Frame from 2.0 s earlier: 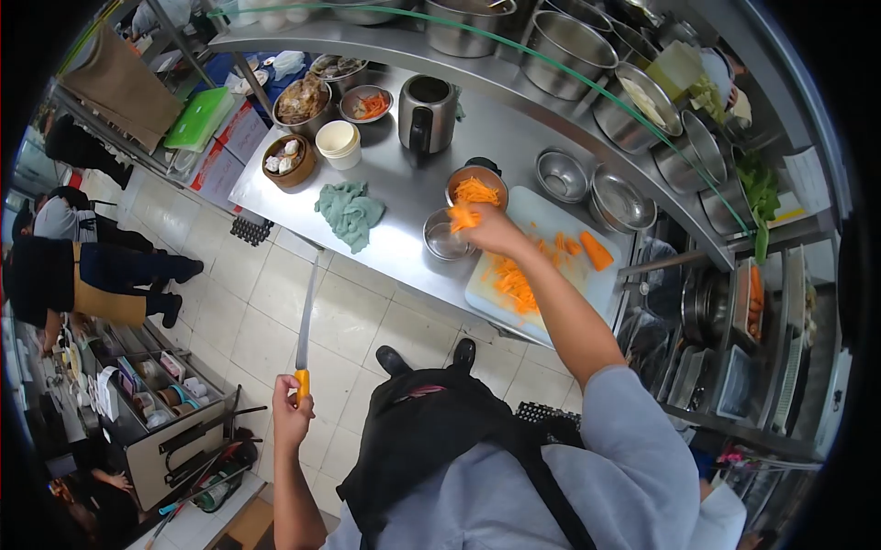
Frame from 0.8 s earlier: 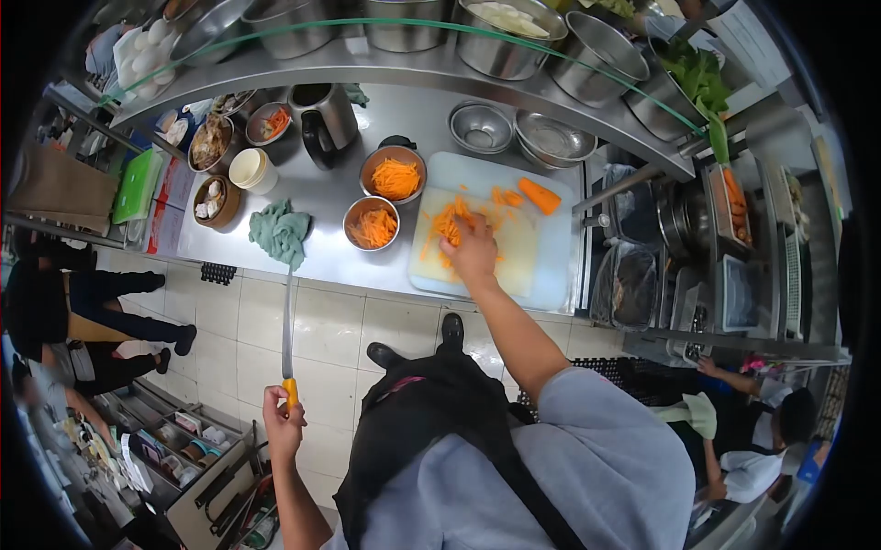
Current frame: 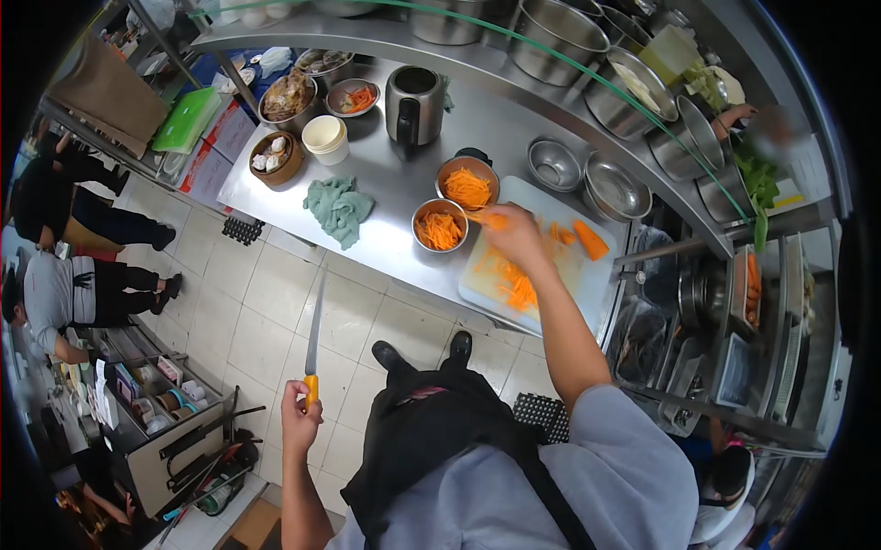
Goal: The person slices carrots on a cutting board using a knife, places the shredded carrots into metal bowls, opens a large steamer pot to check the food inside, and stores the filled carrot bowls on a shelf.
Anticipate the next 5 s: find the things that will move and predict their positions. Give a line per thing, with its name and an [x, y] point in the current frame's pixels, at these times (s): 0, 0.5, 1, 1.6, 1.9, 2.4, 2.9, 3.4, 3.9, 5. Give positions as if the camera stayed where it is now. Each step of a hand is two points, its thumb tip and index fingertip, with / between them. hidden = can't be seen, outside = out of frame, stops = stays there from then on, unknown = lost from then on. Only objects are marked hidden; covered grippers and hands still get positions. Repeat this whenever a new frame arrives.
knife with yellow handle: [315, 341] [308, 347] [312, 333] [477, 267] [508, 273] [416, 279] [381, 265] [453, 268] [443, 272] [320, 269]
handful of shredded carrot: [486, 220] [424, 221] hidden hidden hidden hidden hidden hidden hidden hidden
bunch of shredded carrot: [520, 291] [520, 291] [520, 291] [516, 249] [524, 262] [524, 262] [524, 262] [521, 256] [507, 267] [427, 222]
left hand: [316, 402]/[306, 391] [312, 408]/[301, 399] [314, 397]/[303, 386] [466, 309]/[466, 287] [486, 323]/[490, 299] [407, 349]/[402, 319] [363, 328]/[362, 302] [415, 321]/[423, 296] [416, 328]/[417, 303] [313, 329]/[311, 306]
right hand: [490, 230]/[488, 215] [420, 227]/[419, 212] [514, 244]/[527, 229] [504, 269]/[535, 234] [544, 272]/[550, 266] [441, 285]/[430, 281] [434, 287]/[436, 281] [517, 254]/[537, 242] [503, 273]/[510, 261] [432, 231]/[425, 214]

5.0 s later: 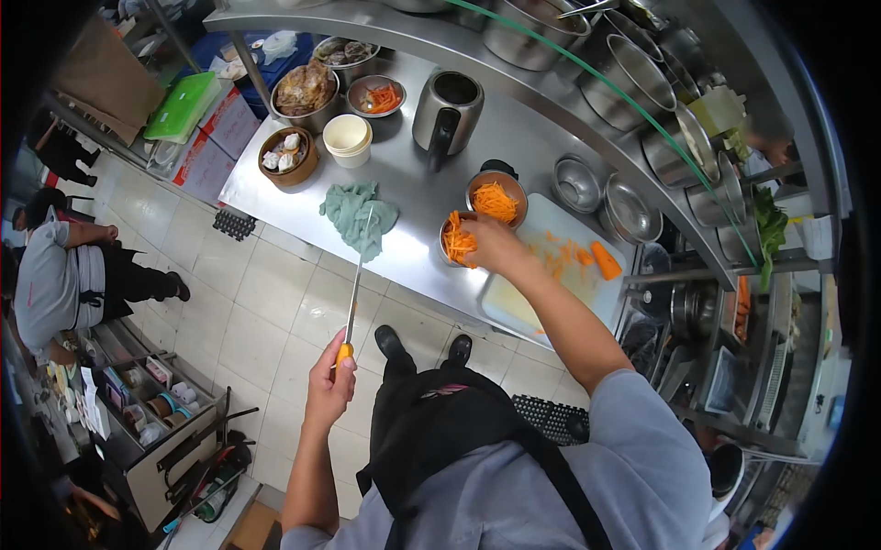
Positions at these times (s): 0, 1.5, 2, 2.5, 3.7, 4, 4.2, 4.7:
knife with yellow handle: [355, 291] [532, 259] [538, 290] [519, 320] [477, 293] [495, 311] [519, 315] [519, 326]
left hand: [350, 357]/[344, 331] [514, 296]/[514, 278] [518, 330]/[518, 312] [509, 349]/[508, 340] [462, 328]/[460, 311] [479, 335]/[479, 328] [498, 346]/[495, 335] [507, 358]/[504, 349]
right hand: [467, 251]/[459, 233] [566, 265]/[563, 253] [565, 293]/[563, 270] [544, 307]/[556, 275] [555, 264]/[555, 252] [550, 299]/[546, 279] [560, 305]/[562, 283] [548, 310]/[553, 284]

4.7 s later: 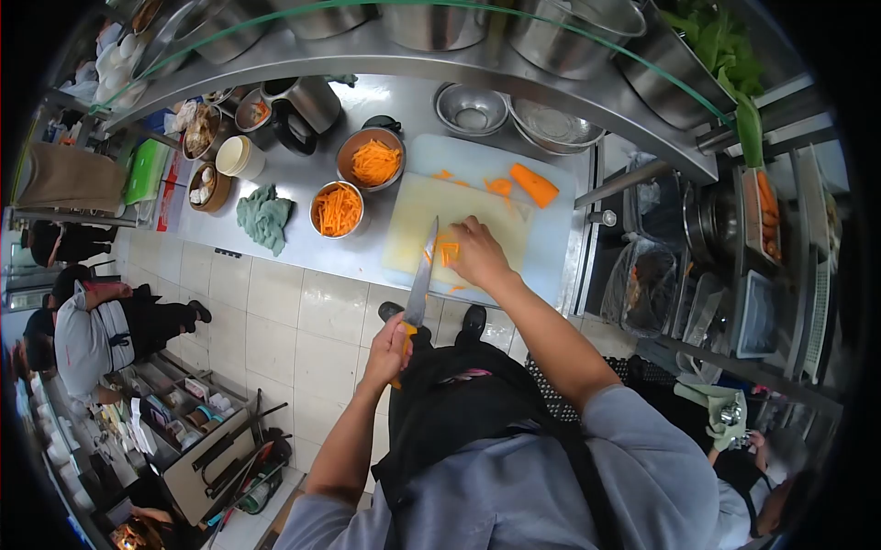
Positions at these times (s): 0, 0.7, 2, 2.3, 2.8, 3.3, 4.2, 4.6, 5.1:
knife with yellow handle: [420, 286] [399, 284] [299, 277] [264, 301] [419, 314] [416, 254] [440, 289] [439, 284] [446, 271]
small carrot piece: [500, 187] [500, 187] [500, 187] [500, 187] [495, 183] [471, 242] [458, 251] stops
left hand: [403, 325]/[410, 315] [384, 320]/[394, 310] [286, 293]/[303, 288] [245, 326]/[266, 323] [378, 342]/[385, 322] [395, 302]/[389, 291] [430, 335]/[422, 325] [428, 328]/[421, 318] [436, 316]/[429, 304]
right hand: [454, 261]/[453, 230] [450, 243]/[447, 232] [307, 262]/[302, 237] [332, 231]/[331, 201] [501, 192]/[496, 178] [470, 247]/[469, 230] [466, 253]/[460, 242] stops

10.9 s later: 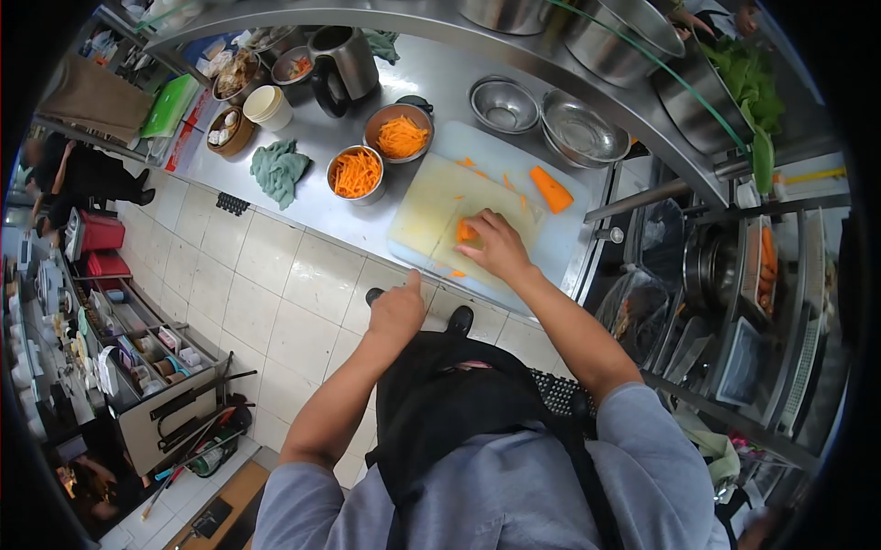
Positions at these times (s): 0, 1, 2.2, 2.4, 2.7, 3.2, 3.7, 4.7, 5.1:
knife with yellow handle: [436, 247] [433, 262] [443, 248] [444, 245] [450, 245] [449, 245] [455, 248] [453, 248] [461, 243]
left hand: [413, 298]/[410, 286] [415, 301]/[415, 285] [419, 286]/[414, 271] [421, 286]/[415, 268] [423, 288]/[418, 272] [424, 288]/[418, 270] [432, 287]/[426, 272] [430, 288]/[427, 265] [435, 285]/[431, 273]
right hand: [462, 248]/[467, 226] [468, 241]/[465, 228] [470, 240]/[470, 233] [471, 240]/[469, 231] [470, 238]/[471, 232] [473, 238]/[473, 232] [478, 239]/[476, 229] [471, 233]/[464, 226] [483, 242]/[476, 233]

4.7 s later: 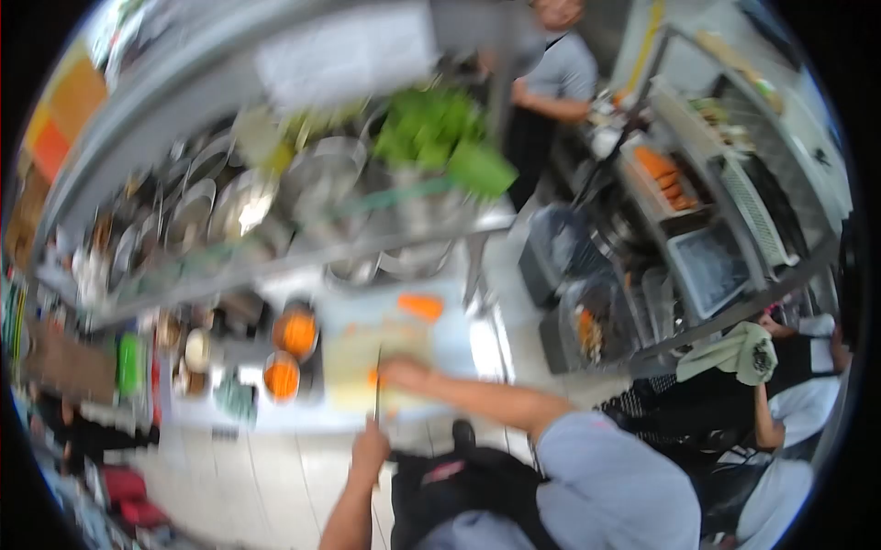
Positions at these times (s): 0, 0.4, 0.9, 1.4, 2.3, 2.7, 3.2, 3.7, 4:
knife with yellow handle: [377, 396] [374, 392] [379, 392] [378, 397] [378, 397] [383, 393] [385, 396] [361, 413] [334, 437]
left hand: [377, 434]/[367, 419] [374, 431]/[368, 424] [380, 429]/[374, 424] [381, 430]/[374, 423] [382, 429]/[375, 425] [387, 429]/[380, 423] [391, 430]/[383, 422] [368, 443]/[353, 434] [335, 471]/[329, 469]
right hand: [381, 378]/[375, 376] [388, 382]/[380, 379] [389, 382]/[382, 378] [391, 381]/[385, 377] [391, 379]/[386, 374] [391, 375]/[389, 373] [391, 372]/[393, 371] [377, 390]/[366, 387] [382, 379]/[373, 352]

